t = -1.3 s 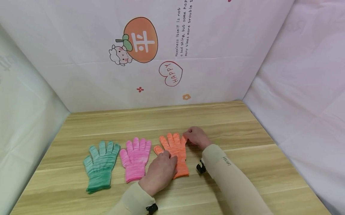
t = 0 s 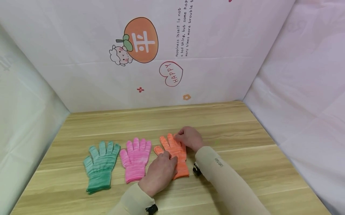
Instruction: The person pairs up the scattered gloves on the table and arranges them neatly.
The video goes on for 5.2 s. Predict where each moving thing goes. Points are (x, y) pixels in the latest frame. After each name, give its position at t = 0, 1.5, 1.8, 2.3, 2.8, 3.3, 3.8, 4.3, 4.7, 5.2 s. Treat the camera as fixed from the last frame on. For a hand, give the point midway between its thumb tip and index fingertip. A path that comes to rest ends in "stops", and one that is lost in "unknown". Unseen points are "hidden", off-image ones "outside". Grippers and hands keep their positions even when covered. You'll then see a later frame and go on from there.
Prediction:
left hand: (179, 167) (179, 167) (178, 167) (172, 159) (164, 149) (160, 147) (161, 147) (162, 155) (164, 157) (163, 159)
right hand: (180, 138) (181, 137) (186, 136) (181, 167) stops

